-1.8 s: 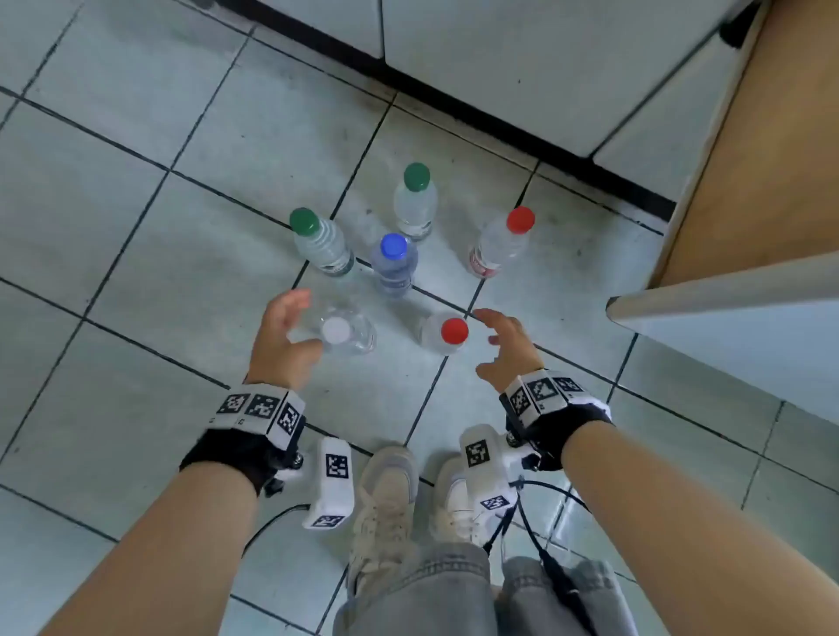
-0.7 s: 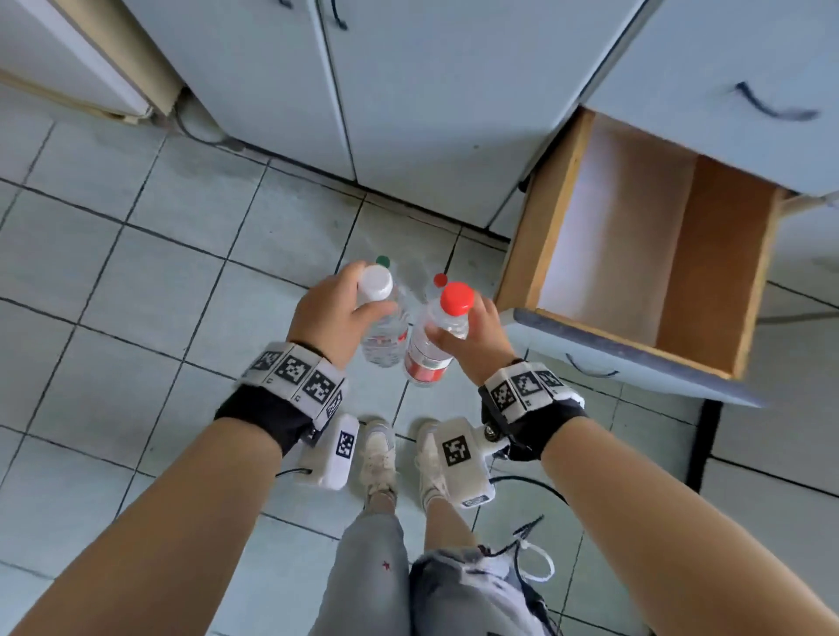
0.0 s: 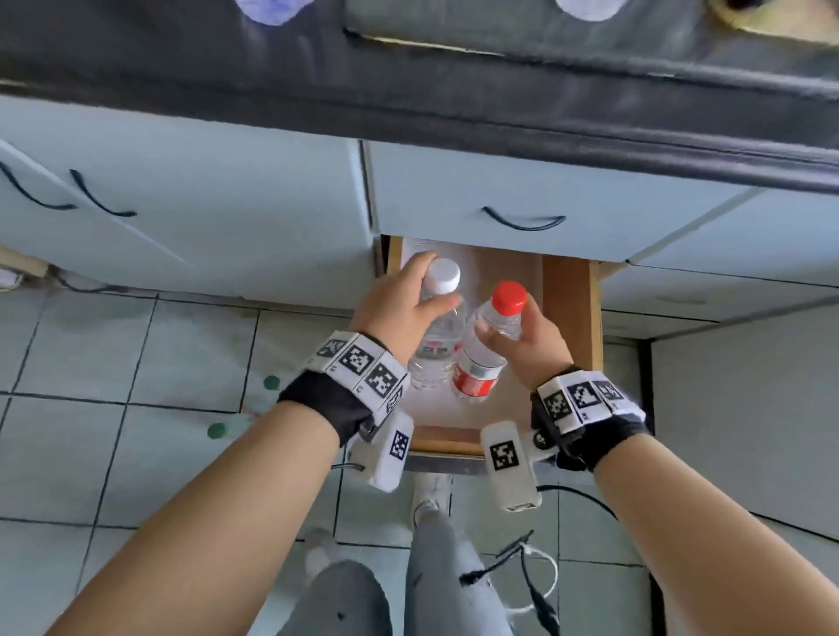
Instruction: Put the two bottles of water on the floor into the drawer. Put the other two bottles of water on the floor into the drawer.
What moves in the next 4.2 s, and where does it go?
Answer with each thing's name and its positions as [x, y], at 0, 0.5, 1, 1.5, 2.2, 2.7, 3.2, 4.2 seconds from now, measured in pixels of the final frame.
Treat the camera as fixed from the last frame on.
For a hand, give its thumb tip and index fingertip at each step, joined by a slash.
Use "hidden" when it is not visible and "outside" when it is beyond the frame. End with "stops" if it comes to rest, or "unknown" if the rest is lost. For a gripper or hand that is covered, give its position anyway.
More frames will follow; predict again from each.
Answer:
clear white-capped water bottle: [437, 330] [445, 346] [417, 324] [409, 386] stops
red-capped water bottle with red and green label: [488, 344] [468, 362] [447, 356] [445, 379] stops
green-capped water bottle: [229, 429] [229, 429] [229, 429] [229, 429] [229, 429] [231, 432] [154, 473] [482, 339]
blue-capped water bottle with blue label: [283, 423] [283, 423] [283, 423] [283, 423] [283, 423] [280, 425] [247, 450] [516, 347]
left hand: [458, 295]/[439, 258] [454, 324]/[441, 308] [415, 354]/[426, 326] [413, 300]/[424, 288] [204, 439]/[176, 412] [235, 433]/[227, 420] [161, 465]/[153, 441] [497, 307]/[475, 301]
right hand: [475, 323]/[494, 302] [458, 332]/[474, 332] [452, 369]/[457, 334] [415, 320]/[411, 311] [286, 433]/[280, 414] [272, 442]/[275, 419] [220, 476]/[242, 429] [493, 338]/[511, 320]

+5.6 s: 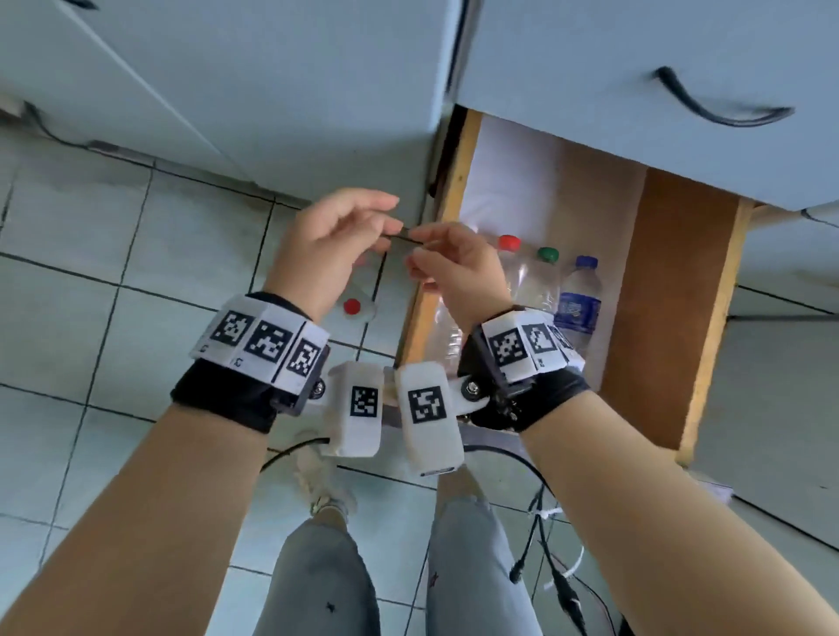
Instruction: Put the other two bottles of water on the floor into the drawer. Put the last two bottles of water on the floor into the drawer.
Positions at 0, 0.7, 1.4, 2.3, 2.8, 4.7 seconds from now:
green-capped water bottle: [293, 294] [293, 294] [288, 308] [378, 191] [573, 282] [489, 297]
red-capped water bottle with red label: [353, 308] [353, 308] [346, 312] [538, 269] [652, 312] [611, 327]
left hand: [377, 215]/[401, 197] [264, 315]/[233, 281] [289, 309]/[285, 289] [384, 150]/[368, 84] [612, 232]/[584, 217] [499, 314]/[488, 271]
right hand: [414, 256]/[411, 240] [324, 349]/[350, 337] [331, 315]/[355, 304] [483, 261]/[533, 219] [622, 283]/[633, 289] [568, 389]/[572, 376]

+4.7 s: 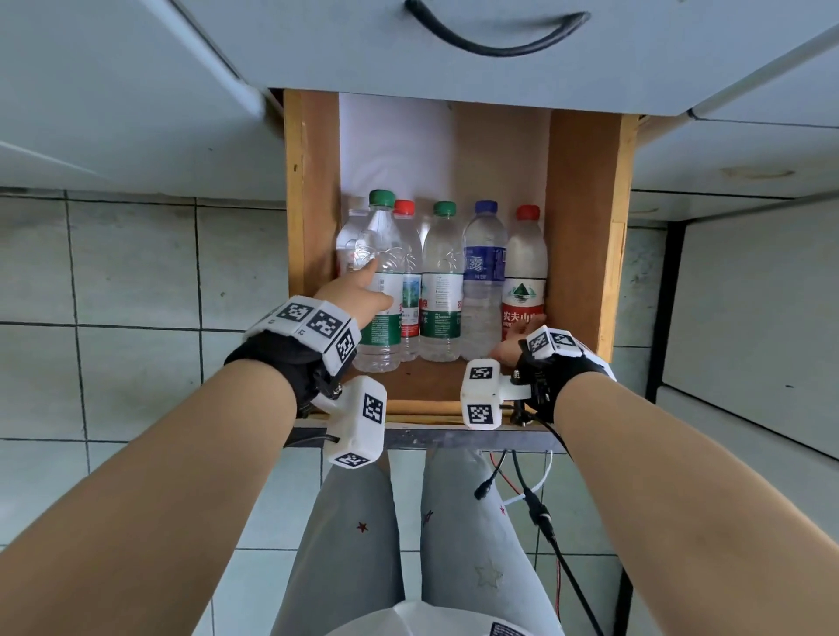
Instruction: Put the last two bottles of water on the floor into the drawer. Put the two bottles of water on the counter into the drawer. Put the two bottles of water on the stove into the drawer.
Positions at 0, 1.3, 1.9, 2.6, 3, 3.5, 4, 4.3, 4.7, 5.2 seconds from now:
green-capped water bottle: [379, 282] [357, 308] stops
water bottle with light blue cap: hidden hidden hidden [437, 236] [429, 268] [424, 282] [411, 296] stops
white-capped water bottle with red and white label: hidden hidden hidden [536, 240] [487, 267] [472, 279] [473, 294] stops

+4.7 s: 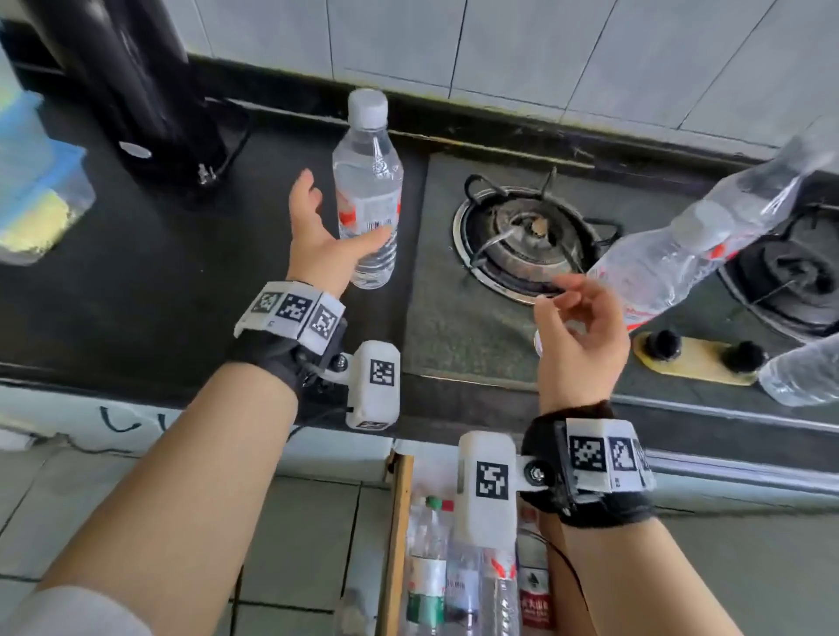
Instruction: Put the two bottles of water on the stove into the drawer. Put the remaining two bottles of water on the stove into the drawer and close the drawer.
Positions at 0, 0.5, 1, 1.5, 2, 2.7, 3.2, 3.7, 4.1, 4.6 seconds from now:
white-capped water bottle with red and white label: [367, 193] [391, 213] [583, 381] [529, 562] [460, 560] [507, 574] stops
white-capped water bottle with red and white label: [642, 275] [642, 275] [680, 394] [574, 554] [536, 565] [539, 577] [539, 577] [539, 577] [539, 577] hidden
white-capped water bottle with red and white label: [754, 203] [754, 203] [754, 203] [754, 203] [754, 203] [754, 203] [754, 203] [731, 228] [802, 267] [596, 545]
white-capped water bottle with red and white label: [804, 372] [804, 372] [804, 372] [804, 372] [804, 372] [804, 372] [804, 372] outside outside [634, 541]
left hand: [389, 233]/[314, 180] [445, 211]/[393, 186] [640, 414]/[578, 343] [563, 592]/[524, 534] [485, 554]/[445, 538] [563, 528]/[561, 527] [782, 296]/[701, 237] [787, 255]/[715, 221] outside/[784, 231] [638, 574]/[585, 510]
right hand: [543, 301]/[558, 281] [592, 304]/[709, 286] [635, 428]/[667, 373] [551, 576]/[566, 529] [520, 574]/[543, 577] [585, 533]/[576, 525] outside [837, 339]/outside outside [634, 592]/[622, 518]

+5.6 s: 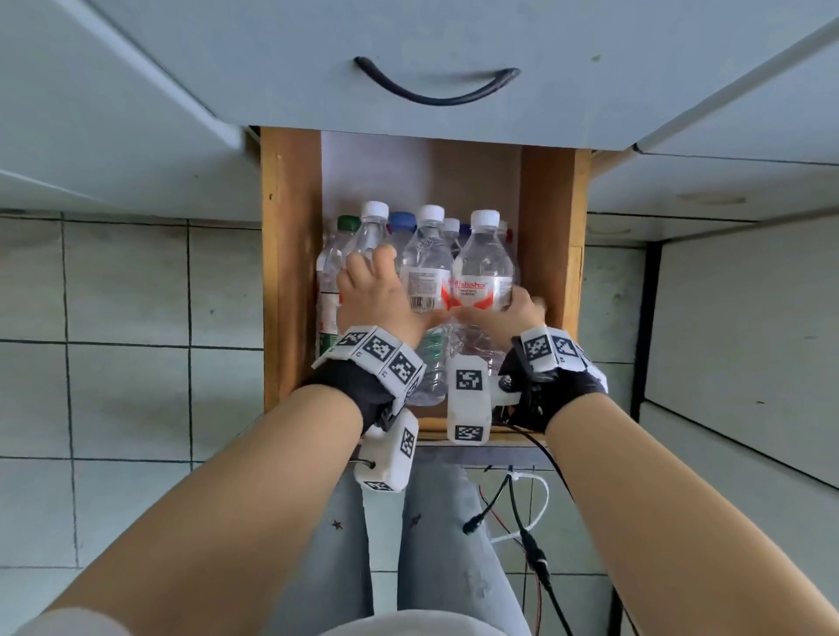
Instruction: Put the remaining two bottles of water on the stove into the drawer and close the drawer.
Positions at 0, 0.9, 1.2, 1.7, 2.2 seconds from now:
left hand: [466, 314]/[390, 258] [431, 316]/[402, 259] [384, 301]/[384, 276] [316, 455]/[332, 463] [328, 473]/[334, 477]
right hand: [450, 309]/[502, 291] [469, 306]/[498, 279] [488, 318]/[504, 294] [452, 478]/[438, 481] [504, 457]/[494, 470]

